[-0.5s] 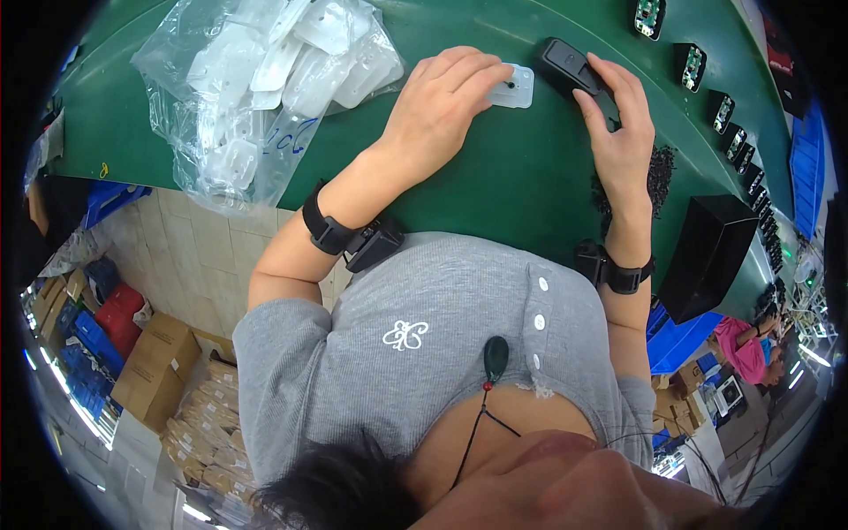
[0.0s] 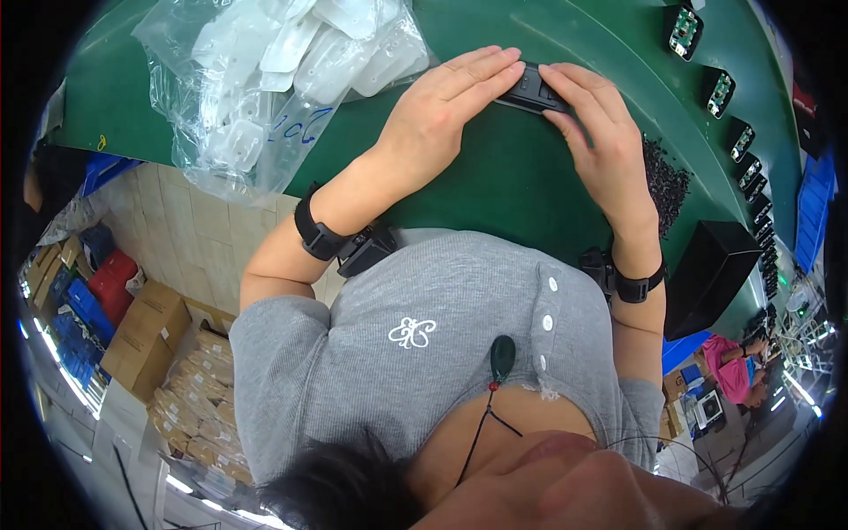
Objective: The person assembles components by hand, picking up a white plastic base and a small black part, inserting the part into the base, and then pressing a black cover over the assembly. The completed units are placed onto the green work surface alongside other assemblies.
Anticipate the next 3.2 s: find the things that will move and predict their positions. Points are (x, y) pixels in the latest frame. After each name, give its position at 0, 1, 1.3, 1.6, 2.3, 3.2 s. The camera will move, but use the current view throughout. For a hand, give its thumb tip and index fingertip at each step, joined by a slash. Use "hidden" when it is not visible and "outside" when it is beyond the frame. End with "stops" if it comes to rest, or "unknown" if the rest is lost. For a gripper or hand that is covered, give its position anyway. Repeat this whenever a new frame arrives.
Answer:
black plastic housing: (533, 87) outside outside hidden hidden hidden
white plastic base with black insert: (552, 59) outside outside hidden hidden hidden
white plastic base: hidden hidden hidden hidden (489, 118) (545, 154)
left hand: (469, 97)/(518, 66) (450, 73)/(441, 37) (305, 51)/(288, 37) (314, 45)/(280, 10) (480, 115)/(485, 76) (548, 147)/(554, 139)
right hand: (554, 112)/(544, 71) (584, 0)/outside outside outside (667, 138)/(671, 125) (659, 149)/(662, 139)

